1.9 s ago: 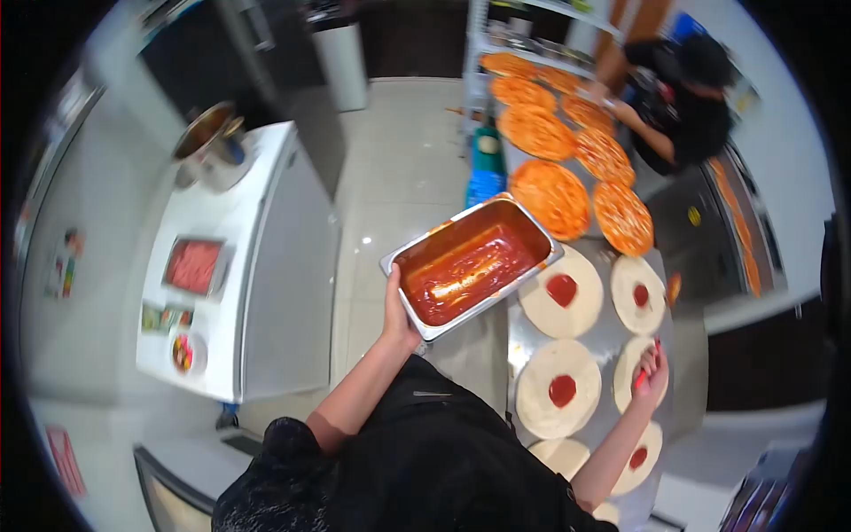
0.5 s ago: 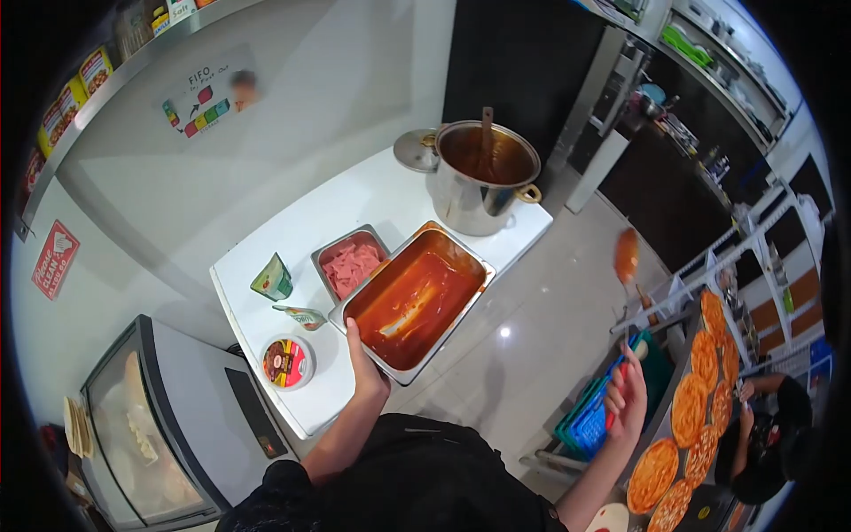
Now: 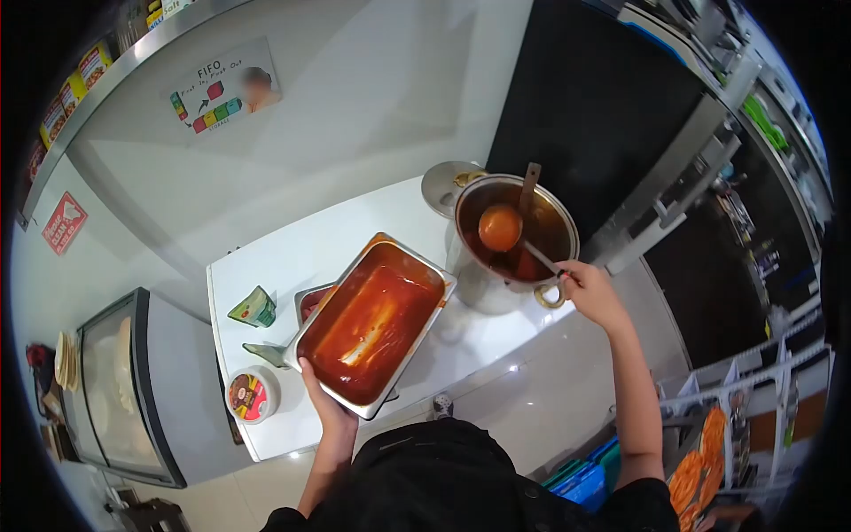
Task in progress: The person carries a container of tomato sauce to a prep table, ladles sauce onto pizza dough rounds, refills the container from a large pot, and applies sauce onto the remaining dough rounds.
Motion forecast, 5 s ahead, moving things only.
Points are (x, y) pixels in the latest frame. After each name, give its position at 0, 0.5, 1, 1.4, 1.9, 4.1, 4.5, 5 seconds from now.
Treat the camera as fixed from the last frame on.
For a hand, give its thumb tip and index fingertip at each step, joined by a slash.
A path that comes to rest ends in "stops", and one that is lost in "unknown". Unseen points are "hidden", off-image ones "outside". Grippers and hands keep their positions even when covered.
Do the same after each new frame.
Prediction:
rectangular steel sauce pan: (371, 323) (371, 301) (374, 301) (388, 283) (410, 265) hidden hidden (392, 309)
red-handled metal ladle: (535, 253) (523, 239) (519, 254) (545, 232) (583, 195) (518, 267) (528, 249) (551, 227)
left hand: (301, 359)/(320, 338) (322, 357)/(325, 339) (326, 364)/(328, 345) (328, 346)/(335, 323) (345, 320)/(354, 296) unknown
right hand: (566, 276)/(561, 263) (543, 244)/(533, 239) (551, 248)/(543, 249) (587, 236)/(578, 236) (629, 210)/(617, 208) (545, 258)/(534, 257) (560, 245)/(552, 247) (592, 232)/(583, 234)

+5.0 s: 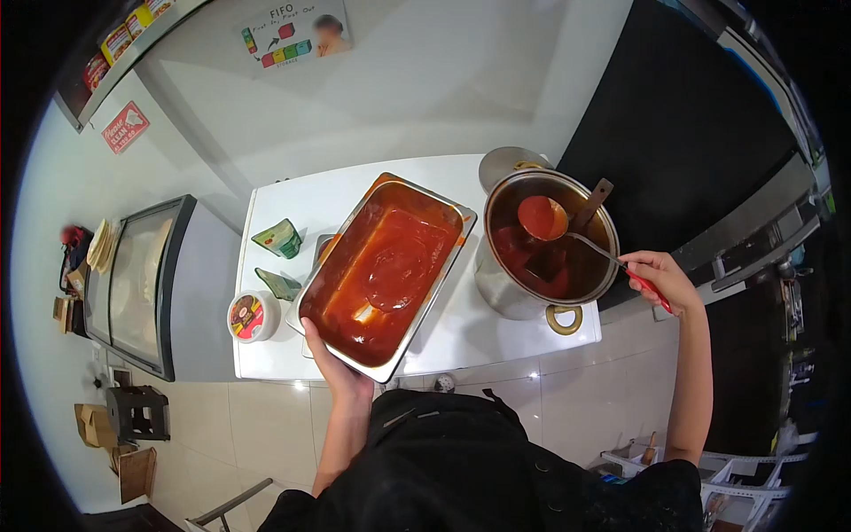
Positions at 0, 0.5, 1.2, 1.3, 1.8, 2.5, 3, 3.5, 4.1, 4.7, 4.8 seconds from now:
rectangular steel sauce pan: (384, 275) (384, 278) (383, 282) (383, 286) (399, 305) (429, 301) (432, 293) (431, 292) (419, 296) stops
red-handled metal ladle: (589, 243) (589, 261) (529, 241) (491, 264) (467, 309) (470, 322) (484, 322) (484, 322) (428, 321) (184, 452) (169, 474)
right hand: (632, 264)/(622, 263) (627, 284)/(618, 280) (590, 297)/(579, 280) (543, 321)/(540, 301) (510, 362)/(504, 345) (508, 358)/(506, 343) (511, 357)/(513, 350) (514, 357)/(514, 349) (453, 366)/(450, 371) (209, 459)/(213, 469) (189, 475)/(193, 484)

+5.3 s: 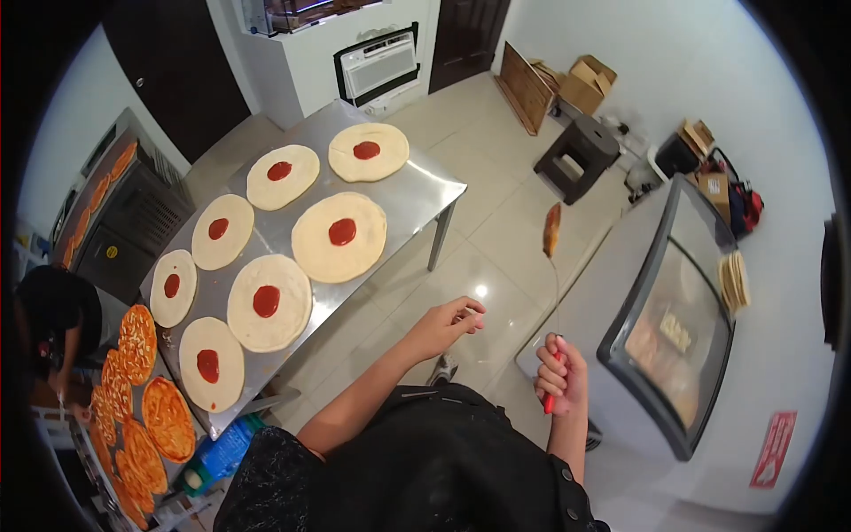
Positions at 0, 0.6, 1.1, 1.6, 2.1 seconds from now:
red-handled metal ladle: (556, 286) (450, 149) (388, 131) (390, 130) (378, 113)
left hand: (477, 320)/(481, 316) (408, 184)/(401, 184) (388, 165)/(380, 169) (420, 164)/(416, 169) (407, 167)/(403, 170)
right hand: (561, 338)/(556, 353) (470, 160)/(465, 169) (413, 128)/(412, 133) (413, 117)/(409, 121) (399, 102)/(396, 106)

